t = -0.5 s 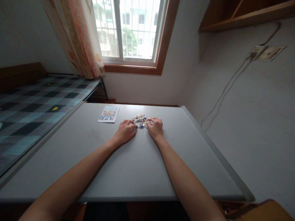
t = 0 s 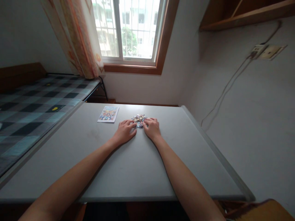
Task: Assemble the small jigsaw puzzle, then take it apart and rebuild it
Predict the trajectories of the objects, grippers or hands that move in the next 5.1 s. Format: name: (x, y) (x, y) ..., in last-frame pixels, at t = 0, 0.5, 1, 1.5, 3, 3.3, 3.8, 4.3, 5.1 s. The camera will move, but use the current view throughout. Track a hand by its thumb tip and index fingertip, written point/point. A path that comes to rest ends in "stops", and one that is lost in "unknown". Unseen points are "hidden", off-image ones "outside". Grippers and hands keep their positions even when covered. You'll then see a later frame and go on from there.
right hand: (143, 122)/(142, 123) (137, 128)/(137, 121) (142, 124)/(140, 124) (143, 124)/(142, 123) (145, 124)/(143, 123) (145, 124)/(143, 123) (147, 122)/(145, 121) (137, 127)/(136, 122) (137, 126)/(136, 123)

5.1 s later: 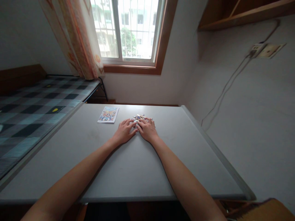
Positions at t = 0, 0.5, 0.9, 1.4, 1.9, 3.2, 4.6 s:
right hand: (137, 126)/(136, 124) (143, 121)/(143, 122) (137, 124)/(136, 120) (137, 124)/(136, 120) (144, 121)/(143, 118) (139, 126)/(137, 123) (139, 126)/(137, 124)

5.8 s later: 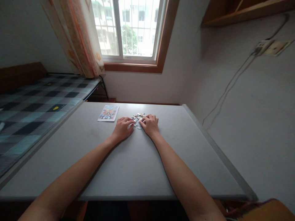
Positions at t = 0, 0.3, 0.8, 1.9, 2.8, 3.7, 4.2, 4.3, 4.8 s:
left hand: (133, 125)/(136, 123) (133, 125)/(136, 124) (133, 125)/(136, 123) (137, 128)/(138, 120) (137, 128)/(138, 121) (138, 130)/(139, 121) (137, 127)/(135, 119) stops
right hand: (140, 121)/(142, 121) (140, 122)/(142, 121) (142, 121)/(141, 119) (139, 123)/(139, 121) (144, 121)/(142, 120) (151, 115)/(150, 113) (141, 120)/(141, 117) (143, 119)/(143, 116) (144, 120)/(145, 118)

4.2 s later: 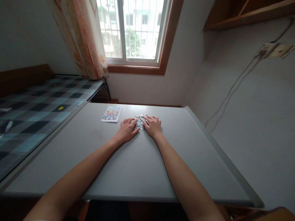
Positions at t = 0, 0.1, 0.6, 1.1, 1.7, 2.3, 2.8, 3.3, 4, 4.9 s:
right hand: (143, 121)/(144, 118) (145, 120)/(145, 117) (146, 121)/(147, 119) (151, 120)/(152, 115) (142, 123)/(143, 121) (144, 120)/(145, 118) (141, 123)/(142, 119) (143, 121)/(143, 121) (144, 122)/(143, 121) (149, 121)/(147, 120)

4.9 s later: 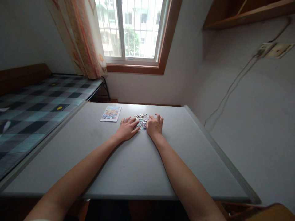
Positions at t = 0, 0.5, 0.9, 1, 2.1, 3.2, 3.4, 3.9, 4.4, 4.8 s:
left hand: (139, 128)/(140, 122) (138, 127)/(139, 120) (138, 127)/(137, 120) (138, 126)/(137, 120) (135, 124)/(132, 117) (136, 125)/(135, 120) (136, 125)/(136, 121) (137, 127)/(139, 121) (141, 132)/(136, 117) (144, 130)/(141, 114)
right hand: (149, 121)/(146, 120) (145, 121)/(144, 118) (142, 121)/(143, 117) (140, 121)/(141, 115) (140, 119)/(141, 115) (141, 119)/(141, 119) (141, 118)/(141, 118) (155, 117)/(152, 117) (144, 123)/(147, 117) (141, 121)/(146, 114)

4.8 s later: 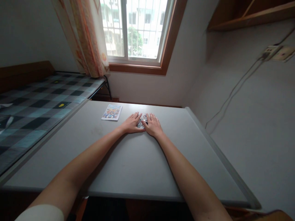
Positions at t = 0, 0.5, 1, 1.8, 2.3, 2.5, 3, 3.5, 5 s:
pile of small jigsaw pieces: (143, 120) (145, 119) (147, 116) stops
single small jigsaw piece: hidden hidden hidden hidden hidden hidden (152, 122) (153, 122) (141, 123)
left hand: (144, 131)/(142, 114) (146, 125)/(147, 113) (149, 117)/(147, 109) (141, 125)/(138, 118) (138, 128)/(138, 122) (138, 128)/(138, 122) unknown
right hand: (142, 121)/(147, 114) (144, 116)/(145, 112) (151, 110)/(148, 109) (157, 118)/(156, 115) (159, 120)/(156, 118) (159, 120)/(156, 118) (152, 123)/(153, 121) (153, 122)/(153, 122) (142, 122)/(142, 120)

